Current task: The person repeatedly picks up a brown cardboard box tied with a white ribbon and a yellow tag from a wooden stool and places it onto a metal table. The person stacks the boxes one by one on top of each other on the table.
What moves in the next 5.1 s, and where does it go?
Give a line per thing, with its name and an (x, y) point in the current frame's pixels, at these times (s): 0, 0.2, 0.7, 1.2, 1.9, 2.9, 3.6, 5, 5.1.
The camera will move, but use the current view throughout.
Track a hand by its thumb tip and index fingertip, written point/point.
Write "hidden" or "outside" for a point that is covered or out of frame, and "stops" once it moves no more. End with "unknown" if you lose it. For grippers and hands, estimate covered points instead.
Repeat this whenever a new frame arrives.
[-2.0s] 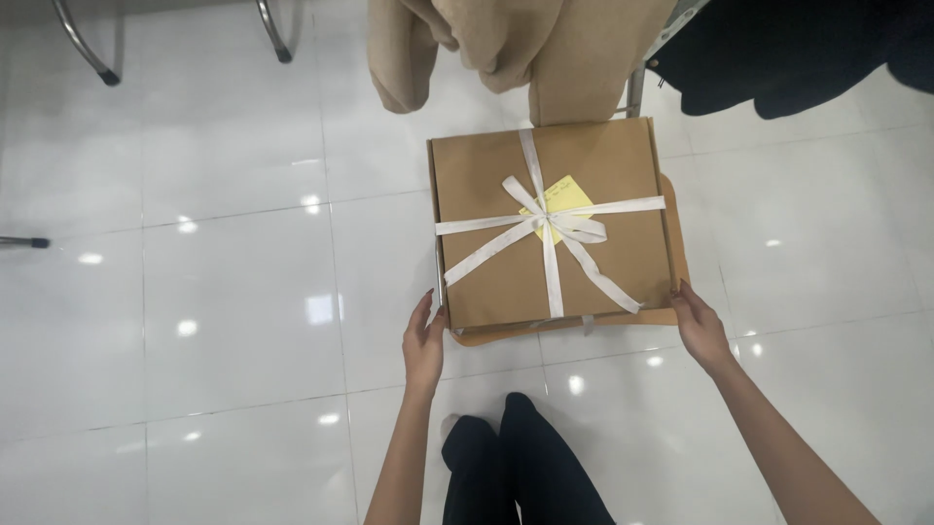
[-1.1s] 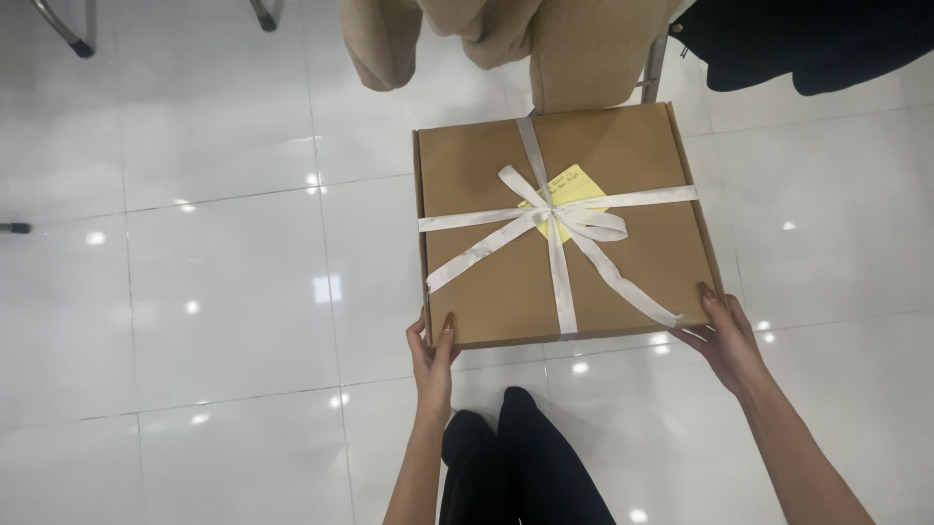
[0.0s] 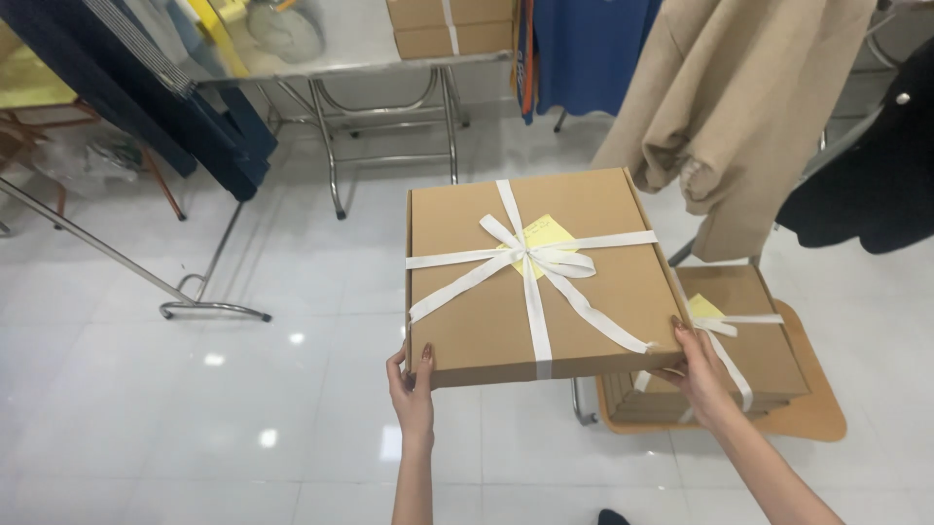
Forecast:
brown cardboard box with white ribbon and yellow tag: (536, 273) (505, 234) (465, 110) (443, 39) outside outside outside outside outside
left hand: (429, 353)/(416, 349) (394, 317)/(384, 315) (367, 175)/(356, 178) (359, 93)/(350, 101) outside outside outside (385, 64)/(388, 54) (398, 77)/(401, 67)
right hand: (680, 329)/(674, 317) (654, 288)/(647, 276) (595, 148)/(594, 149) (553, 69)/(556, 77) outside outside outside (559, 69)/(548, 75) (568, 85)/(555, 91)

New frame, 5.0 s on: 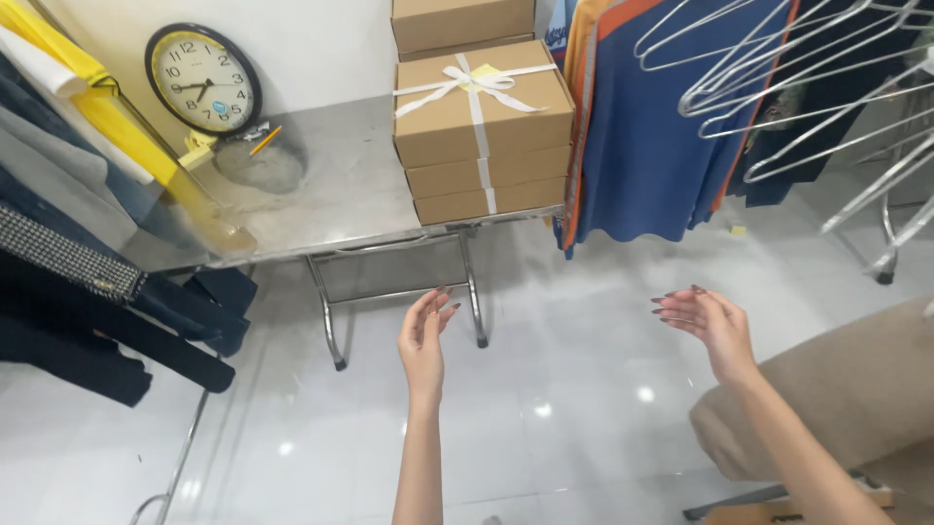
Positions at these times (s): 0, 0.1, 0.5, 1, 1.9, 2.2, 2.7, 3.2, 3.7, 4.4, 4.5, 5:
left hand: (434, 310)/(435, 289) (461, 337)/(461, 315) (548, 453)/(548, 421) outside outside outside outside outside outside outside outside outside
right hand: (700, 292)/(677, 294) (716, 316)/(691, 318) (856, 433)/(821, 432) outside outside outside outside outside outside outside outside outside

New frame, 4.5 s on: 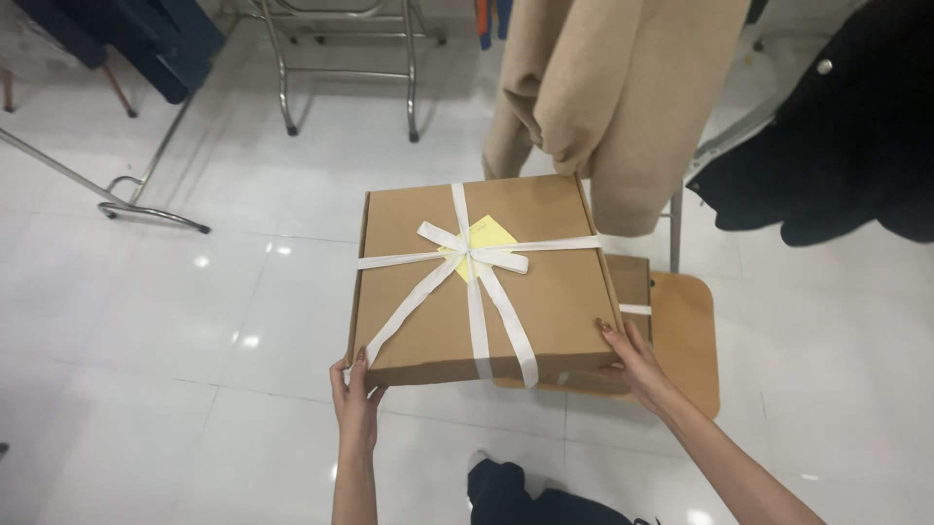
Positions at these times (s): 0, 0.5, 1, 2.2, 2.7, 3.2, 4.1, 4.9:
brown cardboard box with white ribbon and yellow tag: (479, 277) (377, 215) (331, 125) outside outside outside outside outside
left hand: (363, 359)/(361, 361) (243, 275)/(243, 277) (201, 175)/(203, 178) outside outside outside outside outside
right hand: (605, 330)/(602, 314) (478, 262)/(485, 257) (423, 164)/(434, 161) outside outside outside outside outside

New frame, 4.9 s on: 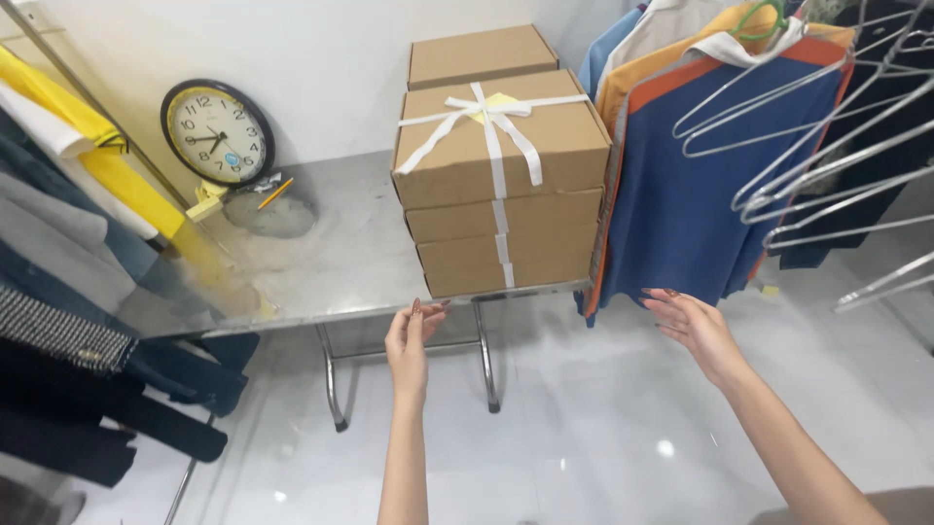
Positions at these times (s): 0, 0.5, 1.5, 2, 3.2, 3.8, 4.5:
left hand: (417, 307)/(434, 309) (463, 481)/(487, 502) outside outside outside outside outside
right hand: (673, 293)/(652, 288) (764, 445)/(730, 429) outside outside outside outside outside

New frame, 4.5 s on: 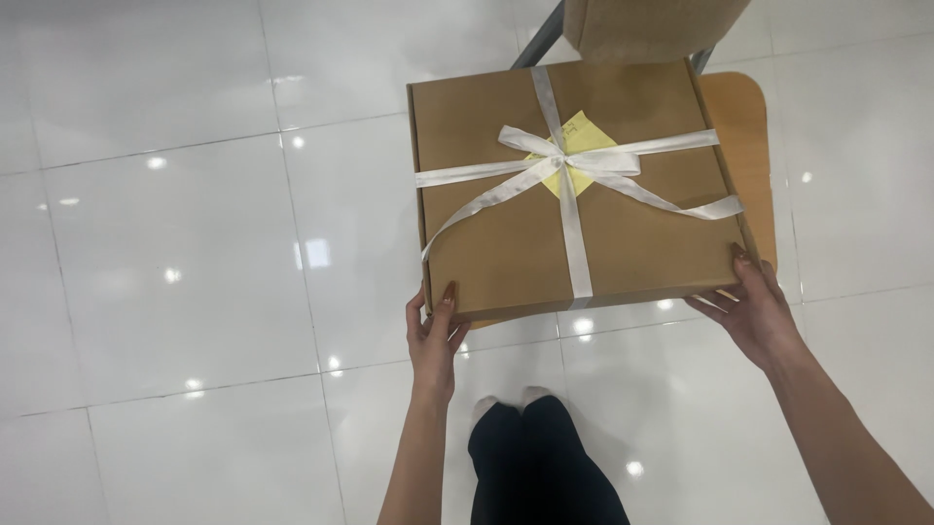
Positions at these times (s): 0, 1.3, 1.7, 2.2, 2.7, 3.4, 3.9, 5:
brown cardboard box with white ribbon and yellow tag: (574, 190) outside hidden hidden hidden hidden hidden hidden

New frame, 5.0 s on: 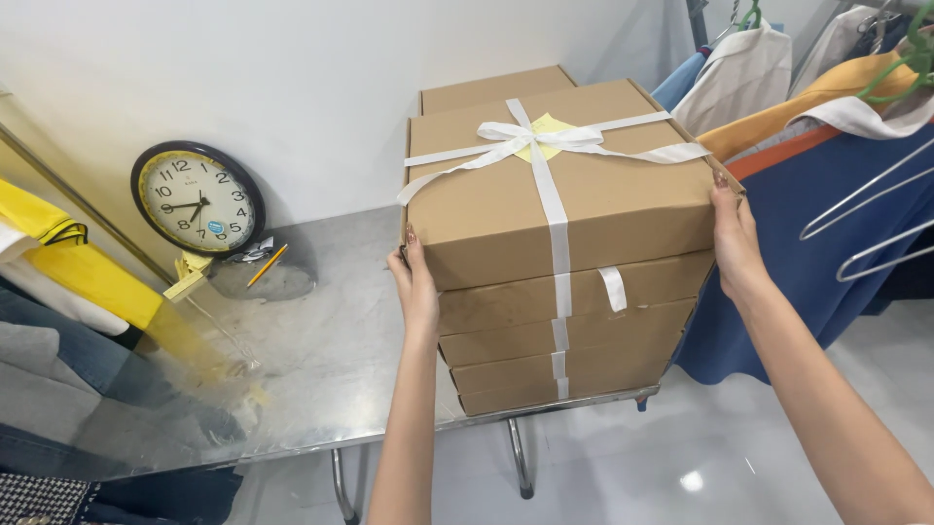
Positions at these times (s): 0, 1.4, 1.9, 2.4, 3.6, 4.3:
brown cardboard box with white ribbon and yellow tag: (555, 179) (625, 274) (625, 274) hidden hidden hidden
left hand: (409, 235)/(418, 252) outside outside unknown
right hand: (721, 183)/(711, 175) outside outside outside unknown

